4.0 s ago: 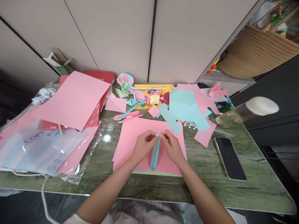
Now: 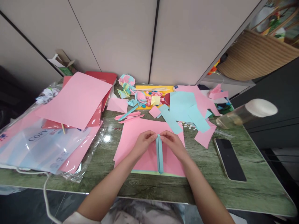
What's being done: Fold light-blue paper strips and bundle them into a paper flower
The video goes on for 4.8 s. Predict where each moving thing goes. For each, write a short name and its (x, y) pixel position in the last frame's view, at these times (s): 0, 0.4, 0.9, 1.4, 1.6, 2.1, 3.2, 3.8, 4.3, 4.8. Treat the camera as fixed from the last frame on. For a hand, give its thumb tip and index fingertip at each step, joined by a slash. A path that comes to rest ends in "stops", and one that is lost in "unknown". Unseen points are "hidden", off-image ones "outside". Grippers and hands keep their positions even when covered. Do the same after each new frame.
light-blue folded paper strip with pointed ends: (160, 154) (161, 153) (156, 136) (158, 131) (159, 131) (161, 131) (159, 146) (161, 146) stops
left hand: (158, 135)/(157, 139) (158, 136)/(157, 137) (144, 127)/(141, 127) (146, 130)/(142, 130) (146, 130)/(145, 129) (147, 130)/(149, 128) (147, 144)/(151, 145) (158, 145)/(158, 145) (154, 146)/(156, 145) (155, 144)/(157, 146)
right hand: (161, 137)/(160, 138) (162, 137)/(162, 139) (171, 137)/(164, 133) (174, 131)/(172, 131) (175, 132)/(173, 131) (178, 131)/(174, 128) (170, 145)/(168, 145) (165, 145)/(163, 146) (171, 146)/(167, 144) (172, 146)/(168, 146)

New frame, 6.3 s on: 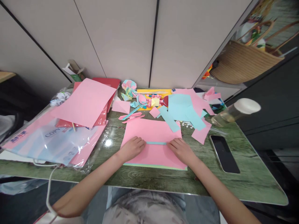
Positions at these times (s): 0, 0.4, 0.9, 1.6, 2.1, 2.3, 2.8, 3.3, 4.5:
light-blue folded paper strip with pointed ends: (156, 143) (157, 144) (157, 143) (157, 143) (157, 142) (145, 125) (131, 115) stops
light-blue rectangular paper strip: (169, 119) (169, 119) (169, 119) (169, 119) (169, 119) (168, 119) (170, 123) (160, 151) (161, 155)
left hand: (142, 147)/(145, 145) (149, 154)/(153, 142) (146, 153)/(148, 142) (144, 151)/(147, 142) (144, 146)/(147, 145) (133, 131)/(136, 128) (132, 128)/(135, 122) (152, 147)/(153, 136) (146, 151)/(149, 150)
right hand: (172, 147)/(168, 145) (170, 154)/(163, 144) (169, 152)/(164, 140) (173, 153)/(168, 143) (173, 136)/(170, 133) (174, 127)/(177, 122) (178, 127)/(177, 126) (168, 146)/(165, 146) (176, 158)/(170, 152)

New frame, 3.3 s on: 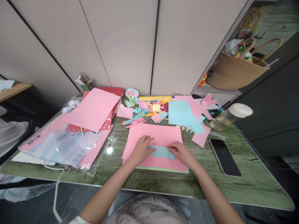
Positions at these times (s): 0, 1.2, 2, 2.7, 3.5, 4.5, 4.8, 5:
light-blue rectangular paper strip: (161, 152) (162, 157) (157, 150) (157, 146) (156, 144) stops
left hand: (154, 149)/(154, 139) (148, 153)/(152, 152) (149, 159)/(153, 155) (147, 150)/(150, 147) (159, 167)/(158, 152) stops
right hand: (170, 149)/(167, 149) (177, 159)/(171, 154) (163, 158)/(160, 152) (164, 149)/(165, 151) (165, 148)/(165, 148) stops

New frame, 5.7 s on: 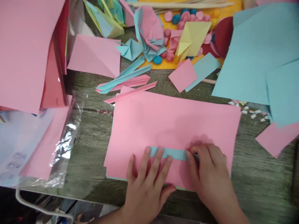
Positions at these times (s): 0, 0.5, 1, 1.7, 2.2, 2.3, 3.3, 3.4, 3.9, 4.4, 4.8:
light-blue rectangular paper strip: (173, 154) (173, 154) (173, 154) (180, 155) (177, 154) (178, 154) (177, 154) (177, 154) (181, 155) (186, 163) (188, 169)
right hand: (188, 155)/(189, 155) (189, 154)/(189, 155) (188, 153)/(190, 154) (193, 174)/(196, 163) (184, 178)/(185, 161) (189, 179)/(190, 163) (203, 180)/(208, 162) (204, 180)/(207, 162) (205, 180)/(207, 164) (207, 174)/(205, 166) (199, 183)/(196, 172)

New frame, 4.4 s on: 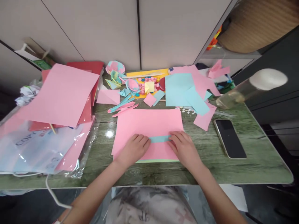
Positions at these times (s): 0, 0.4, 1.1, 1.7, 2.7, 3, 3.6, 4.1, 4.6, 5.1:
light-blue rectangular paper strip: (159, 139) (158, 139) (160, 153) (163, 156) (156, 146) (156, 142) (156, 144) (155, 139) (155, 138) (153, 137)
left hand: (147, 146)/(150, 142) (152, 144)/(153, 142) (156, 150)/(153, 153) (143, 152)/(143, 154) (138, 139)/(137, 142) (141, 140)/(138, 144) (148, 146)/(147, 140) (143, 144)/(147, 142) (148, 146)/(149, 145) (143, 143)/(143, 143)
right hand: (170, 142)/(170, 140) (164, 144)/(162, 140) (168, 148)/(170, 151) (182, 154)/(182, 156) (183, 151)/(185, 154) (172, 149)/(169, 143) (166, 141)/(163, 140) (165, 145)/(162, 139) (165, 145)/(162, 141) (164, 140)/(164, 141)

